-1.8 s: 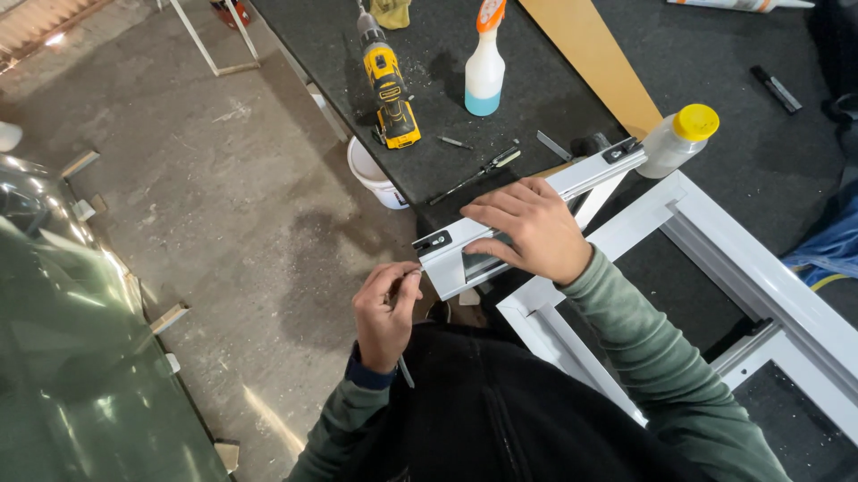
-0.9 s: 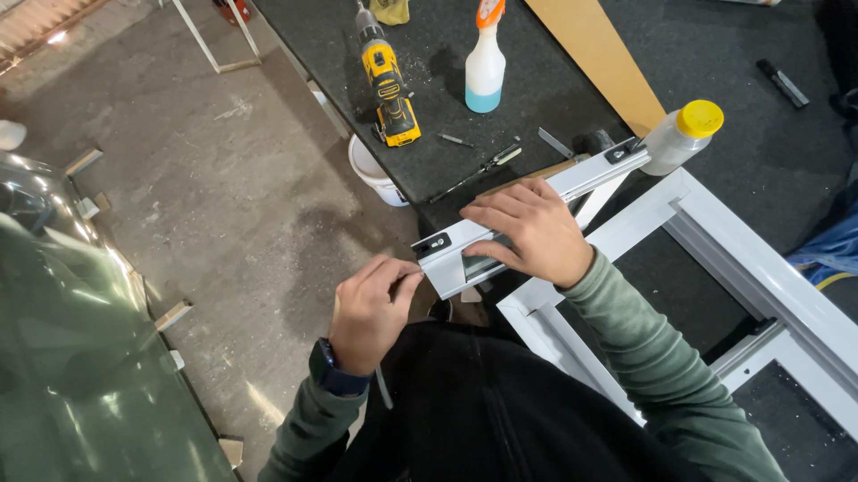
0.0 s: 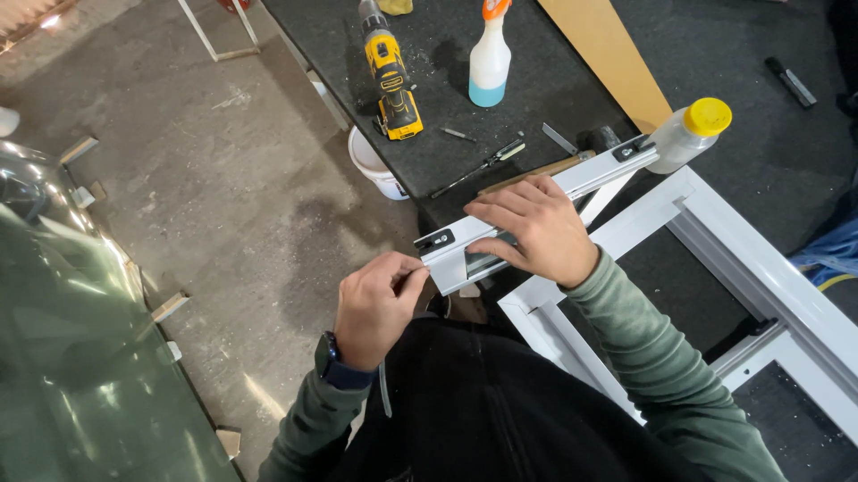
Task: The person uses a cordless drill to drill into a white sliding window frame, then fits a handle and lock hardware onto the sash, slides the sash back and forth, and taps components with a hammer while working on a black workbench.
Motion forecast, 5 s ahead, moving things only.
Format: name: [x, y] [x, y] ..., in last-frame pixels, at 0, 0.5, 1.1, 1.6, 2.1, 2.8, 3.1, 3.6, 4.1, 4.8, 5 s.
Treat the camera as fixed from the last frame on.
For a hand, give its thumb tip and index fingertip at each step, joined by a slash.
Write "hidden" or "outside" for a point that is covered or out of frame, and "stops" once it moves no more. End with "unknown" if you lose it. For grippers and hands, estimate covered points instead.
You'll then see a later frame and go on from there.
white glazed sliding sash with handle hole: [523, 229] [526, 229] [520, 220] [517, 211] [511, 200] [495, 194] [497, 192] [499, 191] [500, 192] [526, 193] [534, 198]
thin gray weatherstrip: [383, 378] [388, 365] hidden hidden hidden hidden hidden hidden hidden hidden [404, 277]
left hand: [424, 268]/[416, 268] [424, 272]/[417, 264] [422, 270]/[416, 265] [422, 268]/[413, 267] [415, 265]/[410, 257] [415, 266]/[409, 255] [411, 264]/[406, 252] [412, 263]/[403, 253] [410, 265]/[403, 261] [416, 281]/[424, 264] [425, 302]/[418, 235]
right hand: [471, 252]/[472, 209] [473, 254]/[473, 211] [473, 252]/[472, 209] [469, 251]/[468, 207] [432, 270]/[425, 228] [423, 264]/[426, 226] [428, 262]/[426, 226] [431, 260]/[426, 225] [434, 264]/[426, 227] [439, 269]/[429, 230] [466, 260]/[434, 229]

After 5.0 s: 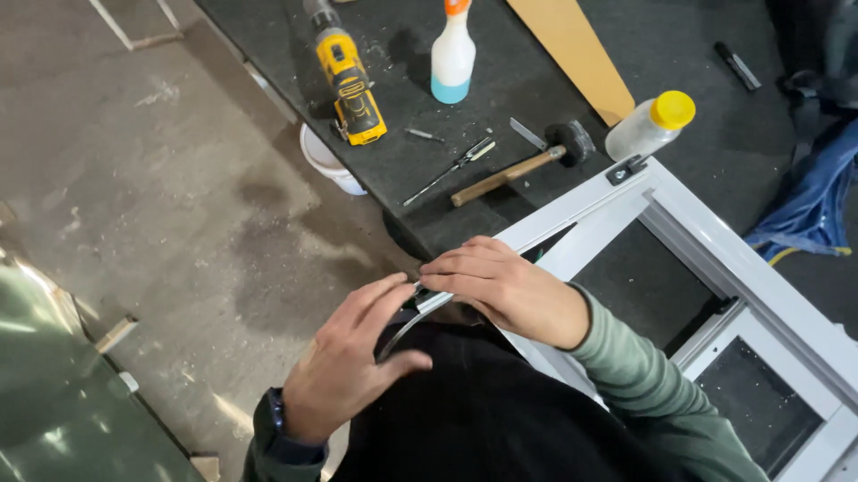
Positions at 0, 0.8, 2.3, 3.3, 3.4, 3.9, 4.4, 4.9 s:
white glazed sliding sash with handle hole: [528, 236] [526, 254] [518, 248] [506, 246] [504, 245] [474, 245] [536, 266] [620, 336]
left hand: [425, 354]/[411, 286] [416, 335]/[428, 303] [391, 311]/[376, 296] [362, 316]/[338, 282] [364, 324]/[335, 272] [416, 302]/[425, 293] [468, 328]/[483, 311] [548, 277]/[547, 241]
right hand: [462, 304]/[427, 276] [560, 252]/[537, 213] [593, 225]/[595, 180] [601, 206]/[612, 160] [605, 207]/[617, 156] [542, 280]/[565, 242] [562, 318]/[609, 287] [713, 450]/[730, 385]

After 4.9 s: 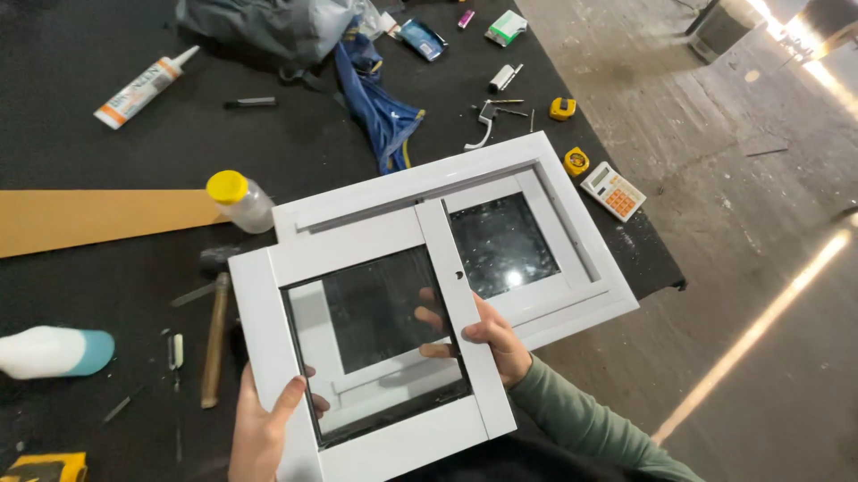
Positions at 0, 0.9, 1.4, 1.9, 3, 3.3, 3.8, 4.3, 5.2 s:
white glazed sliding sash with handle hole: [375, 343] [434, 278] [429, 271] [428, 262] [428, 267] [426, 272] [413, 275] [395, 280] [386, 269]
left hand: [300, 378]/[279, 353] [393, 287]/[374, 278] [384, 276]/[368, 268] [381, 285]/[364, 275] [387, 311]/[371, 322] [387, 317]/[368, 330] [402, 341]/[389, 332] [404, 332]/[392, 321] [463, 301]/[461, 270]
right hand: [472, 331]/[445, 278] [490, 245]/[477, 247] [484, 238]/[478, 239] [485, 258]/[493, 233] [492, 265]/[504, 258] [492, 274]/[503, 265] [479, 279]/[488, 266] [515, 253]/[522, 237] [550, 236]/[562, 214]

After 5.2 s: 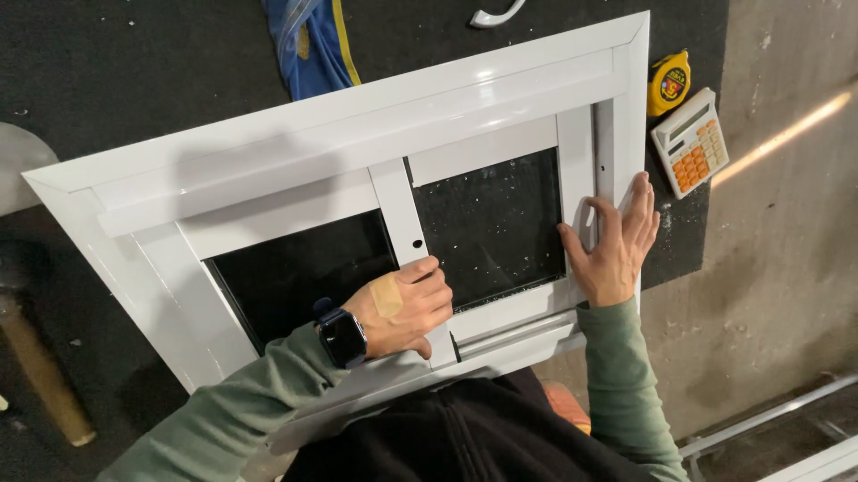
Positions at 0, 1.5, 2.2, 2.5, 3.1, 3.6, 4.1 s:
white window handle with black lock block: [503, 13] [503, 13] [503, 13] outside [437, 269] [407, 259] [409, 247]
left hand: [425, 357]/[427, 304] [24, 402]/outside [251, 385]/[225, 380] [371, 429]/[356, 422] [460, 321]/[401, 290] [434, 294]/[404, 272] [447, 239]/[418, 228]
right hand: [562, 230]/[592, 201] [548, 294]/[565, 274] [622, 22]/outside outside [518, 329]/[472, 341] [599, 214]/[589, 202] [596, 211]/[592, 194]

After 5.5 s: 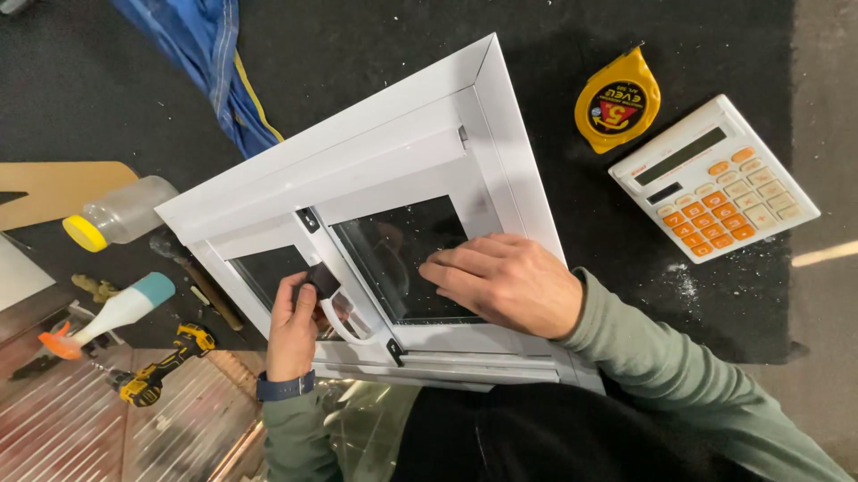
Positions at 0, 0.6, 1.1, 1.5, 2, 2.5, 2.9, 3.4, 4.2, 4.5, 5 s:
white glazed sliding sash with handle hole: [275, 284] [275, 284] [275, 284] [275, 284] [275, 284] [307, 294] [282, 354] [306, 412] outside hidden hidden
white sliding window frame: [355, 261] [355, 261] [355, 261] [351, 258] [354, 262] [381, 256] [358, 294] [379, 348] outside outside outside
white window handle with black lock block: [328, 288] [319, 295] [325, 294] [328, 289] [328, 289] [346, 283] [336, 355] [373, 430] [387, 417] [375, 421] hidden
left hand: [307, 286]/[315, 277] [304, 289]/[310, 278] [328, 294]/[317, 281] [458, 376]/[420, 321] [456, 380]/[421, 327] [432, 373]/[399, 362] [442, 359]/[416, 363] [448, 347]/[430, 354] [393, 454]/[373, 442] [387, 458]/[359, 445] [388, 460]/[362, 442]
right hand: [450, 296]/[427, 267] [464, 289]/[429, 262] [471, 326]/[475, 317] [462, 388]/[456, 324] [467, 390]/[462, 342] [335, 209]/[303, 141] [282, 364]/[173, 359] outside outside outside outside

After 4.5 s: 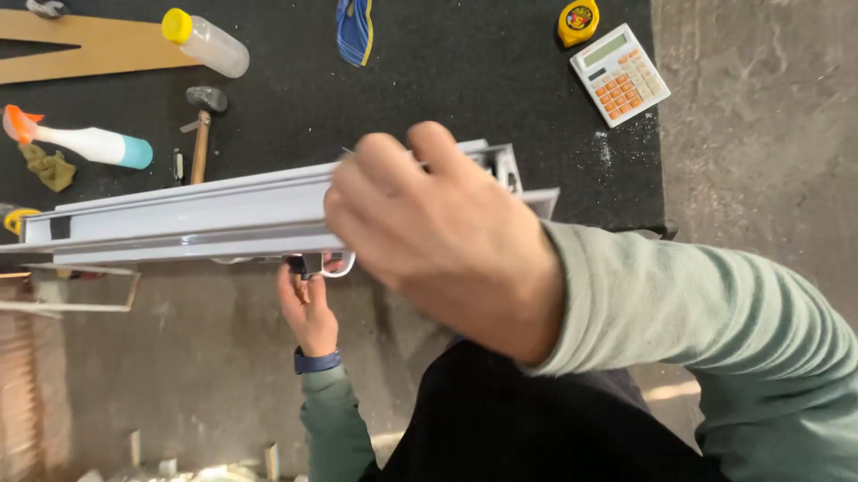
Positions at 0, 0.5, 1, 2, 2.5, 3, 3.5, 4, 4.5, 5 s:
white glazed sliding sash with handle hole: hidden hidden hidden [241, 255] [188, 221] [281, 137] [295, 125] [355, 110] [439, 100] [439, 100]
white sliding window frame: [288, 221] [302, 234] [302, 235] [296, 204] [312, 170] [380, 128] [382, 132] [373, 124] stops
white window handle with black lock block: [312, 265] hidden hidden [320, 256] [248, 318] [268, 261] [339, 161] [399, 119] [316, 129] [211, 173]
clear plastic jar with yellow lid: [205, 43] [205, 43] [205, 43] [205, 43] [205, 43] [205, 43] outside outside stops
left hand: [320, 275]/[297, 255] [314, 291]/[292, 273] [329, 314]/[314, 299] [305, 276]/[296, 251] [238, 315]/[233, 310] [257, 251]/[268, 253] [338, 144]/[344, 148] [409, 122]/[417, 122] [318, 102]/[334, 121] [202, 142]/[217, 169]
right hand: [372, 235]/[365, 197] [385, 257]/[369, 202] [397, 255]/[369, 188] [408, 208]/[379, 177] [394, 106]/outside [453, 4]/outside [448, 29]/outside [526, 36]/[544, 18] [483, 76]/[534, 20] [483, 77]/[526, 20]

